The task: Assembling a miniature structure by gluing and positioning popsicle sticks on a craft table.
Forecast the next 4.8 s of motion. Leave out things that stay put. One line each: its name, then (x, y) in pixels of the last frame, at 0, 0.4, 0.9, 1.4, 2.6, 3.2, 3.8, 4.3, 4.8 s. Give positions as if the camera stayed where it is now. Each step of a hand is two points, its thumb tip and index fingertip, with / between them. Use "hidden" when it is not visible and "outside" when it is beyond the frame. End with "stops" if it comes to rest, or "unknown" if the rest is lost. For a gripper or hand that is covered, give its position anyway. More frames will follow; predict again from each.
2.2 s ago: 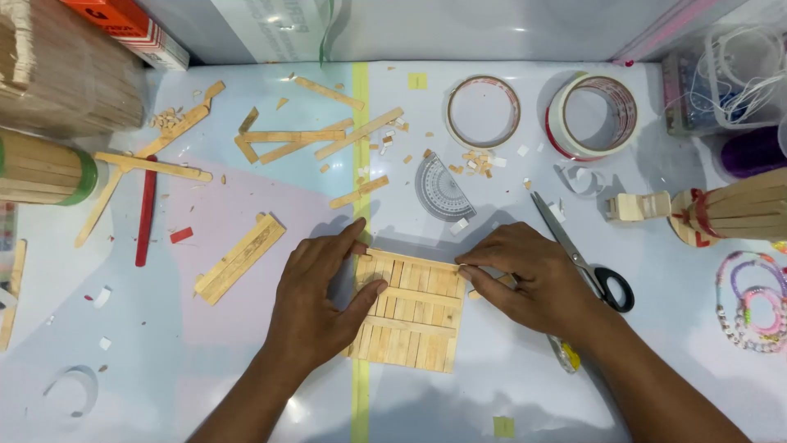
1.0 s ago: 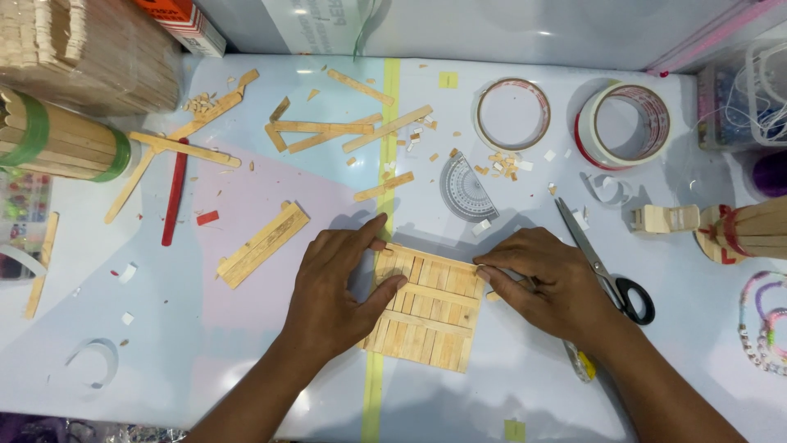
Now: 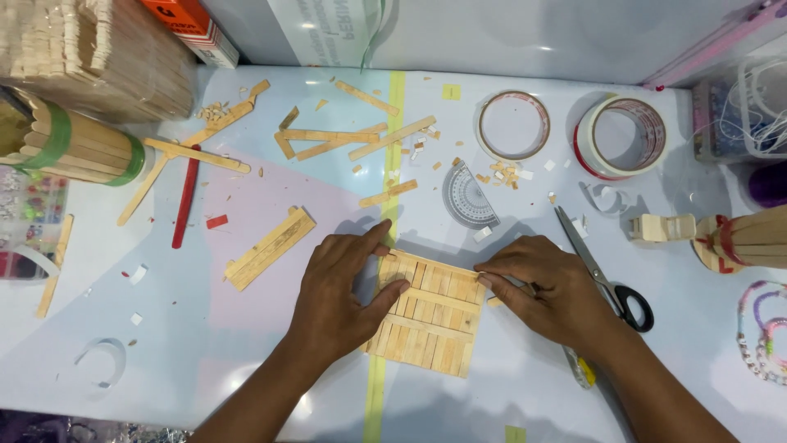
square popsicle stick panel: (425, 315) (424, 317) (422, 318) (422, 317) (420, 319) (410, 323) stops
left hand: (401, 283)/(388, 224) (397, 283)/(387, 226) (379, 266)/(382, 218) (376, 260)/(378, 214) (381, 266)/(398, 205) (380, 265)/(401, 203) (388, 262)/(405, 197) (388, 263)/(404, 201) (373, 273)/(374, 212)
right hand: (484, 275)/(474, 273) (484, 277)/(473, 274) (483, 280)/(474, 274) (483, 277)/(474, 271) (500, 270)/(477, 267) (479, 305)/(463, 277) (471, 303)/(464, 291) (463, 296)/(459, 290) (458, 301)/(457, 290)

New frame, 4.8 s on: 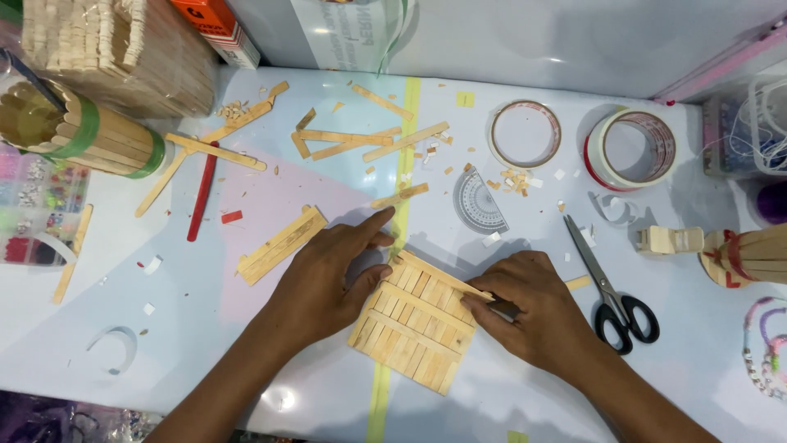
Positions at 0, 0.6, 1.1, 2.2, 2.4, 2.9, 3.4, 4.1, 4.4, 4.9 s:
square popsicle stick panel: (414, 325) (412, 329) (414, 329) (449, 316) stops
narrow popsicle stick side panel: (444, 274) (441, 282) (444, 283) (460, 266) stops
left hand: (384, 272)/(387, 212) (395, 265)/(414, 212) (397, 265)/(412, 206) (404, 266)/(423, 206) (402, 266)/(423, 209) (404, 268)/(425, 212) (404, 266)/(425, 213) (404, 266)/(425, 214) (415, 264)/(431, 230) (415, 264)/(426, 252)
right hand: (466, 303)/(465, 292) (460, 307)/(456, 291) (491, 321)/(473, 287) (508, 282)/(495, 253) (509, 281)/(499, 269) (513, 279)/(501, 270) (511, 279)/(502, 274) stops

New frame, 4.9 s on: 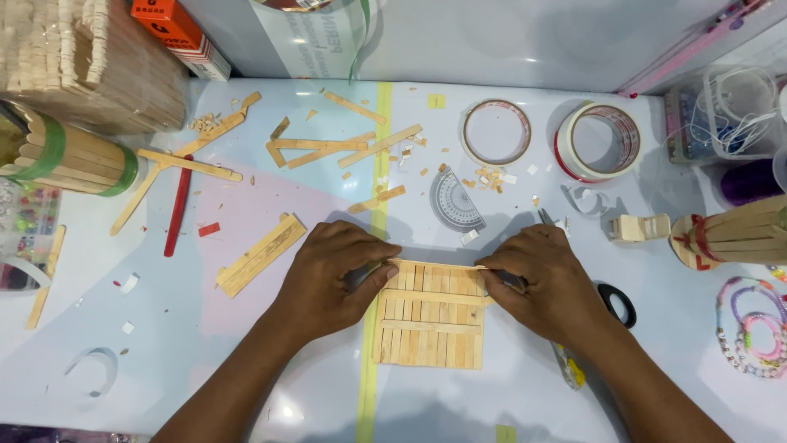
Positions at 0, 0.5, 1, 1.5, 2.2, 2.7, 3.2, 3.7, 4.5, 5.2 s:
square popsicle stick panel: (429, 316) (430, 317) (431, 318) (430, 321) (441, 328) (447, 302) (437, 312) (425, 313) stops
narrow popsicle stick side panel: (437, 265) (438, 265) (435, 266) (436, 269) (451, 289) (450, 321) (443, 356) (432, 369) (430, 360) (428, 353)
left hand: (391, 266)/(402, 254) (389, 266)/(398, 261) (381, 275)/(388, 262) (384, 274)/(388, 267) (379, 287)/(384, 285) (374, 323)/(379, 303) (358, 342)/(371, 340) (351, 361)/(361, 357) (345, 340)/(361, 344) (340, 330)/(358, 337)
right hand: (484, 272)/(478, 270) (484, 273)/(478, 271) (483, 275)/(476, 270) (480, 280)/(474, 270) (510, 286)/(502, 274) (525, 327)/(516, 296) (533, 337)/(515, 322) (526, 343)/(512, 348) (521, 353)/(513, 345) (497, 368)/(504, 338)

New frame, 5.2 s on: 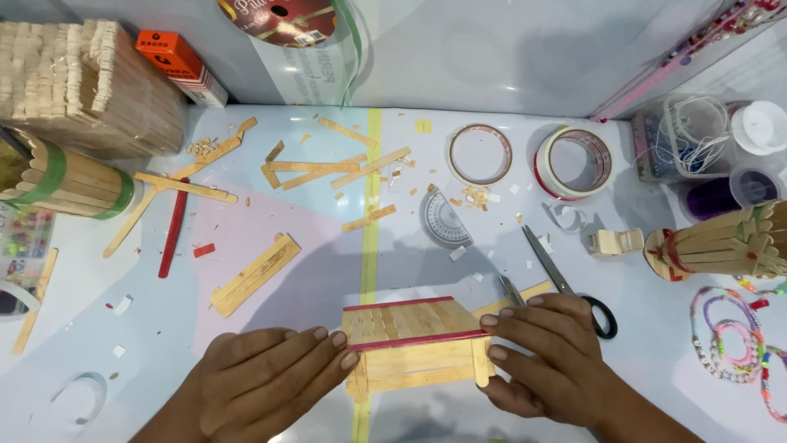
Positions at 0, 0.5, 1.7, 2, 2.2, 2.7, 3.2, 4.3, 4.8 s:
square popsicle stick panel: (412, 324) (407, 321) (391, 305) (390, 306) (392, 307) (390, 307) (390, 306) (407, 296) (396, 300)
narrow popsicle stick side panel: (419, 365) (413, 362) (404, 337) (404, 340) (405, 341) (402, 338) (399, 336) (442, 313) (462, 245)
left hand: (335, 345)/(353, 351) (338, 352)/(346, 348) (333, 339)/(339, 333) (338, 340)/(337, 333) (336, 340)/(337, 335) (331, 340)/(334, 336) (331, 340)/(334, 332) (352, 325)/(343, 319) (351, 304)/(347, 292)
right hand: (485, 379)/(491, 350) (481, 358)/(483, 343) (475, 340)/(470, 334) (471, 341)/(467, 290) (470, 352)/(464, 283) (467, 341)/(463, 304) (464, 341)/(463, 310) (501, 300)/(498, 291) (507, 269)/(510, 258)

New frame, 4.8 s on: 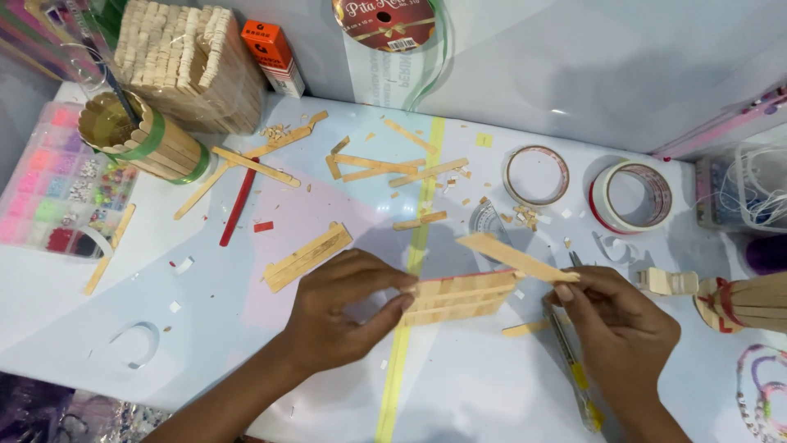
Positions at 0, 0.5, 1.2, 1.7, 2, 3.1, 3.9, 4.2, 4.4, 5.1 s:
square popsicle stick panel: (457, 298) (441, 299) (418, 290) (415, 286) (436, 289) (436, 307) (386, 296) (386, 318) (381, 325) (408, 332)
narrow popsicle stick side panel: (516, 258) (535, 228) (522, 237) (502, 238) stops
left hand: (413, 295)/(412, 283) (393, 274)/(392, 259) (370, 257)/(366, 228) (365, 255)/(357, 226) (385, 268)/(376, 226) (380, 259)/(382, 235) (364, 248)/(358, 219) (389, 270)/(370, 220) (393, 278)/(373, 222) (396, 270)/(402, 266)
right hand: (562, 287)/(565, 278) (570, 266)/(575, 262) (559, 264)/(564, 250) (507, 291)/(502, 265) (494, 297)/(491, 299) (486, 312)/(478, 304) (491, 314)/(482, 309) (489, 313)/(478, 308) (487, 312)/(477, 309) (474, 323)/(465, 311)

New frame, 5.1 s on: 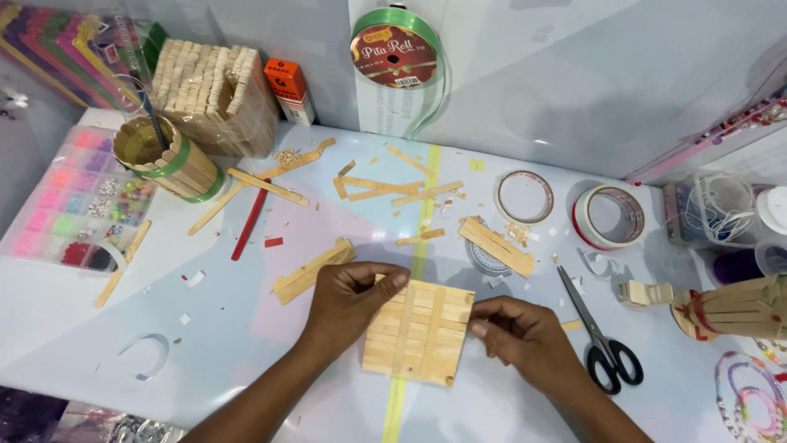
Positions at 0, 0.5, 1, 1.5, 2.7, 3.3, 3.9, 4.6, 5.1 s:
square popsicle stick panel: (418, 331) (437, 331) (439, 332) (436, 345) (419, 361) (409, 343) (410, 336) stops
tiny wood chip: hidden hidden hidden hidden hidden hidden (497, 242) (450, 239) hidden
left hand: (404, 276)/(409, 274) (404, 279)/(411, 275) (404, 282)/(410, 277) (411, 286)/(411, 297) (403, 311)/(434, 300) (415, 287)/(430, 281) (459, 259)/(471, 237) (446, 242)/(453, 230) (400, 205)/(402, 196)
right hand: (475, 329)/(465, 318) (479, 322)/(484, 333) (479, 321)/(481, 329) (479, 322)/(473, 306) (539, 254)/(529, 242) (518, 239)/(520, 234) (499, 245)/(493, 247) (456, 248)/(443, 245) (431, 280)/(420, 277)

